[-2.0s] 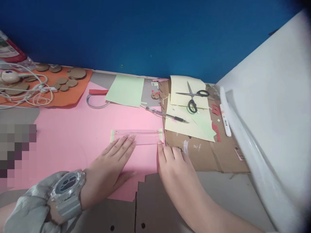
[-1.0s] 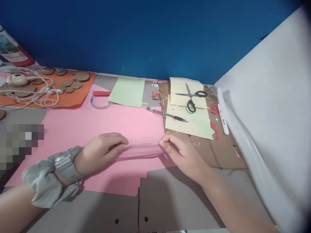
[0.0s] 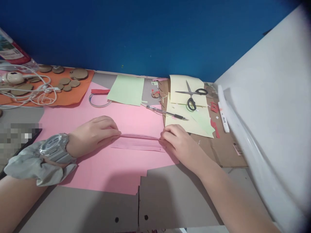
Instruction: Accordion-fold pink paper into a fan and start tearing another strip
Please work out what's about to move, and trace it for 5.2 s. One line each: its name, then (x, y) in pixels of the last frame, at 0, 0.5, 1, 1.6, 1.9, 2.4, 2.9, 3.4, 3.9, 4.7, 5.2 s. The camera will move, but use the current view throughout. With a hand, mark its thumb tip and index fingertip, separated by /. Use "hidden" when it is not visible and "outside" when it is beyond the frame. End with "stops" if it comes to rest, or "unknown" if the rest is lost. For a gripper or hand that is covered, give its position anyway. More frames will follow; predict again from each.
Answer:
pleated pink paper with green ends: (138, 142) (137, 145) (138, 148) (137, 151) (137, 142) (137, 135) (140, 133) (139, 137) (139, 135) (139, 140) (139, 139)
left hand: (117, 136)/(120, 136) (114, 138)/(117, 140) (120, 141)/(113, 143) (120, 146)/(122, 139) (121, 144)/(122, 137) (119, 134)/(121, 132) (116, 135)/(122, 132) (123, 142)/(122, 140) (122, 137)/(119, 139) (133, 145)/(131, 145) (129, 139)/(122, 144)
right hand: (165, 139)/(164, 144) (164, 142)/(167, 149) (163, 146)/(162, 150) (164, 145)/(165, 148) (165, 140)/(160, 139) (171, 137)/(166, 137) (173, 137)/(167, 137) (165, 143)/(156, 140) (159, 139)/(162, 144) (148, 146)/(150, 147) (153, 139)/(157, 143)

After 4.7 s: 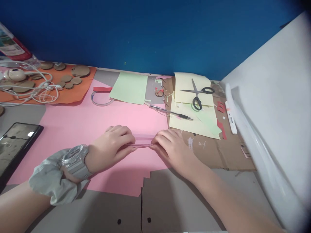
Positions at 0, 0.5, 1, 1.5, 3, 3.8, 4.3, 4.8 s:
pleated pink paper with green ends: (142, 140) (142, 139) (142, 139) (143, 138) (142, 141) (143, 153) (143, 149) (142, 144)
left hand: (135, 146)/(134, 145) (132, 139)/(125, 144) (132, 138)/(124, 141) (130, 139)/(125, 139) (124, 136)/(126, 136) (137, 147)/(133, 151) (135, 143)/(131, 147) (130, 139)/(127, 141)
right hand: (151, 147)/(154, 147) (157, 139)/(161, 144) (154, 140)/(160, 143) (158, 139)/(162, 142) (170, 139)/(170, 143) (152, 152)/(156, 156) (152, 146)/(157, 150) (157, 142)/(158, 143)

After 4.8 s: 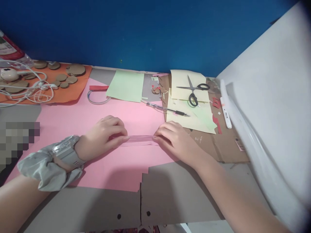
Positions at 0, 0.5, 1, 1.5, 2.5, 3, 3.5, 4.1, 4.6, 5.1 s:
left hand: (127, 137)/(125, 139) (137, 140)/(135, 140) (134, 139)/(128, 139) (124, 137)/(121, 137) (112, 134)/(115, 135) (114, 135)/(114, 137) (103, 137)/(114, 140) (98, 151)/(113, 143) (117, 136)/(116, 131) (115, 138)/(115, 136)
right hand: (155, 138)/(155, 140) (148, 141)/(144, 139) (152, 140)/(150, 141) (156, 137)/(158, 140) (165, 136)/(159, 136) (166, 137)/(158, 137) (167, 137)/(159, 138) (175, 154)/(160, 140) (165, 144)/(163, 145) (158, 144)/(163, 146)

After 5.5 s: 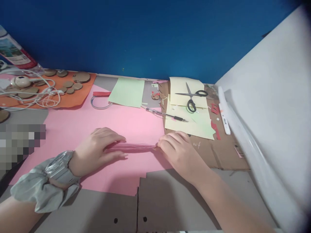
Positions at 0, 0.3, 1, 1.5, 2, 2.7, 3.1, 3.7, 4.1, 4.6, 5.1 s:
pleated pink paper with green ends: (134, 148) (138, 149) (144, 151) (139, 144) (139, 144) (137, 148) (139, 160) (142, 140) (143, 134) (143, 133) (139, 138)
left hand: (125, 152)/(125, 143) (125, 150)/(126, 148) (145, 151)/(135, 151) (120, 144)/(115, 149) (122, 143)/(119, 148) (128, 149)/(129, 141) (133, 166)/(128, 172) (127, 146)/(127, 145) (121, 132)/(126, 132) (118, 131)/(126, 128) (124, 135)/(120, 136)
right hand: (165, 145)/(160, 148) (163, 146)/(155, 147) (154, 149)/(158, 152) (159, 144)/(165, 151) (159, 143)/(159, 148) (158, 148)/(153, 151) (157, 152)/(154, 157) (163, 140)/(164, 145) (164, 136)/(165, 140) (166, 134)/(161, 134) (158, 141)/(155, 145)

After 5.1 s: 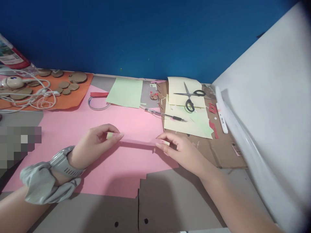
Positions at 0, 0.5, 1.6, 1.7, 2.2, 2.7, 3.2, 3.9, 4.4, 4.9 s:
pleated pink paper with green ends: (138, 139) (139, 154) (138, 153) (139, 153) (138, 153) (138, 154) (140, 154) stops
left hand: (123, 136)/(119, 137) (132, 155)/(127, 158) (134, 153)/(130, 153) (135, 152)/(133, 153) (130, 151)/(131, 153) (134, 154)/(133, 154) (128, 156)/(136, 154) (110, 167)/(132, 155) (122, 169)/(134, 153) (121, 169)/(135, 152)
right hand: (158, 142)/(155, 146) (151, 150)/(153, 156) (145, 151)/(146, 153) (144, 151)/(145, 153) (148, 151)/(148, 154) (146, 152)/(144, 153) (152, 154)/(149, 155) (162, 162)/(150, 153) (160, 152)/(155, 151) (160, 153)/(156, 154)

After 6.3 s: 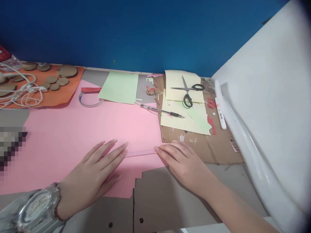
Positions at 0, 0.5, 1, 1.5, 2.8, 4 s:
pleated pink paper with green ends: (137, 152) (136, 152) (133, 153) (133, 159) (132, 151) (134, 143)
left hand: (116, 171)/(128, 152) (107, 178)/(118, 153) (101, 181)/(107, 154) (106, 162)/(109, 157) (132, 155)/(129, 148) (122, 143)/(118, 144)
right hand: (170, 159)/(157, 151) (171, 165)/(158, 150) (167, 165)/(157, 150) (160, 154)/(156, 156) (138, 156)/(140, 147) (150, 142)/(151, 146)

